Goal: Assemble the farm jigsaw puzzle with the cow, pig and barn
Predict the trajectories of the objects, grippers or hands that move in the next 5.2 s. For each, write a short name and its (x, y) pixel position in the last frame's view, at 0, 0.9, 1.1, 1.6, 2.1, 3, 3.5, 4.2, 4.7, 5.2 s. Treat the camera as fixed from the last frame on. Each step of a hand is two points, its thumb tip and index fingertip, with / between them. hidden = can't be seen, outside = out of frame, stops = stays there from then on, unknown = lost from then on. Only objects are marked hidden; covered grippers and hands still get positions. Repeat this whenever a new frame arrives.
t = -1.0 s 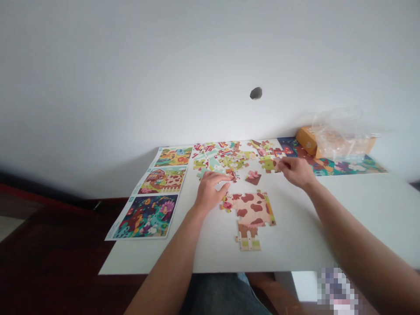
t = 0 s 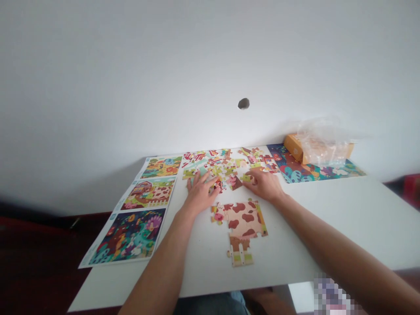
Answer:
green puzzle piece with cow patch: (249, 179) (248, 178) (248, 178) (248, 178) (249, 179) (227, 183) (228, 181) (229, 188) stops
left hand: (217, 188)/(219, 179) (218, 188)/(220, 178) (218, 188)/(219, 179) (217, 188)/(218, 181) (220, 186)/(222, 179) (223, 182)/(221, 182) (223, 183)/(221, 181) (225, 187)/(222, 190) (224, 187)/(221, 192) (222, 187)/(220, 193)
right hand: (244, 182)/(247, 177) (260, 161)/(260, 159) (242, 177)/(244, 172) (250, 183)/(254, 178) (249, 182)/(252, 177) (234, 182)/(237, 189) (237, 183)/(238, 191) (236, 190)/(240, 197) stops

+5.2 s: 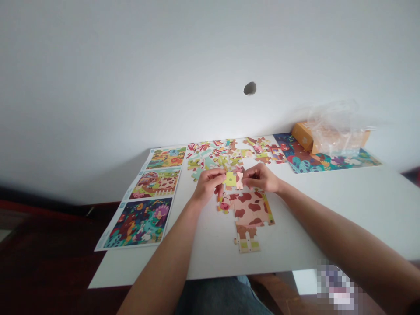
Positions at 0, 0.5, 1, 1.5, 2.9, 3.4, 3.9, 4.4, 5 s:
right hand: (242, 183)/(245, 188) (242, 182)/(247, 187) (240, 182)/(246, 186) (239, 183)/(248, 188) (247, 172)/(248, 184) (247, 174)/(250, 183) (244, 180)/(252, 187) stops

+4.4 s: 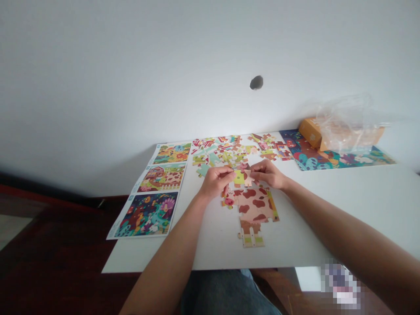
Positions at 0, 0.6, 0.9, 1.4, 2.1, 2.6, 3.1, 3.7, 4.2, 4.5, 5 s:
green puzzle piece with cow patch: (242, 178) (242, 177) (242, 178) (245, 171) (244, 173) (257, 172) (256, 177) (257, 178) (251, 182) (245, 178) (241, 177)
left hand: (239, 175)/(236, 180) (239, 175)/(236, 180) (238, 175)/(235, 179) (237, 173)/(237, 176) (236, 179)/(239, 169) (244, 185)/(246, 174) (239, 185)/(244, 181) (244, 197)/(252, 192) (239, 184)/(246, 186) (235, 175)/(241, 172) (234, 174)/(237, 169)
right hand: (249, 175)/(258, 184) (251, 176)/(258, 183) (254, 174)/(255, 181) (250, 167)/(253, 174) (250, 174)/(251, 179) (261, 167)/(261, 173) (261, 171)/(259, 174) (262, 171)/(260, 174) (256, 174)/(255, 178) (252, 173)/(250, 175) (248, 178)/(247, 179)

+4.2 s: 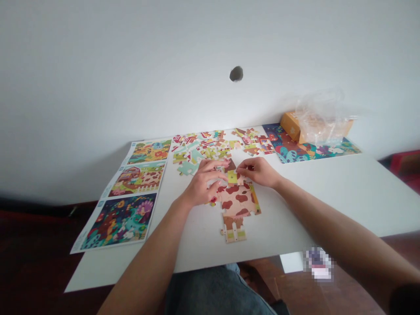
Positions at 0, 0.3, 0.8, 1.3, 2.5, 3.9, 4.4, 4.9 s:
green puzzle piece with cow patch: (234, 178) (228, 174) (224, 174) (229, 176) (231, 180) (211, 225) (214, 230) (211, 226)
left hand: (221, 180)/(229, 182) (218, 172)/(223, 169) (217, 171)/(220, 165) (220, 175)/(224, 170) (223, 194)/(228, 188) (200, 223)/(197, 220) (210, 236)/(211, 222) (208, 234)/(206, 214)
right hand: (239, 170)/(238, 173) (235, 168)/(233, 171) (231, 174)/(230, 175) (233, 180)/(238, 181) (236, 182)/(232, 176) (235, 188)/(229, 181) (231, 201)/(226, 190) (230, 203)/(220, 192)

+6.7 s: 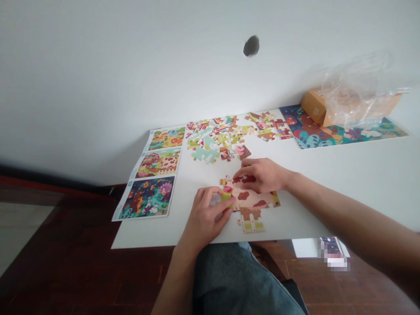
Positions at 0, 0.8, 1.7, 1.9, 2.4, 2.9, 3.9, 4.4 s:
left hand: (228, 208)/(236, 199) (241, 212)/(246, 190) (254, 210)/(251, 181) (258, 216)/(263, 185) (240, 153)/(248, 144) (238, 163)/(240, 149) (237, 160)/(239, 156) (233, 157)/(238, 154)
right hand: (244, 186)/(236, 179) (245, 178)/(239, 172) (260, 158)/(252, 159) (266, 153)/(259, 153) (257, 154)/(251, 149) (246, 159)/(243, 154) (247, 160)/(243, 148) (249, 158)/(244, 149)

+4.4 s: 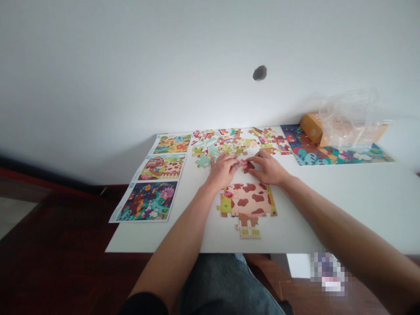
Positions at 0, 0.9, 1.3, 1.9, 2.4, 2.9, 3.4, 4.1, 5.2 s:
pink and brown pig puzzle piece: (247, 165) (248, 163) (248, 163) (251, 165) (256, 163) stops
white fence puzzle piece: (251, 143) (251, 143) (251, 143) (251, 143) (245, 143) (240, 144) (275, 213) (267, 227) (267, 228)
left hand: (235, 167)/(241, 164) (223, 163)/(231, 157) (224, 163)/(227, 160) (220, 162)/(219, 156) (237, 168)/(236, 158) (238, 175)/(241, 161) (242, 177)/(245, 164) (255, 208)/(269, 198) (234, 171)/(242, 166)
right hand: (251, 170)/(246, 161) (251, 168)/(251, 159) (247, 174)/(243, 160) (249, 172)/(241, 166) (243, 150)/(244, 144) (234, 144)/(237, 139) (276, 198)/(278, 204) (273, 213)/(272, 211) (268, 231)/(259, 211)

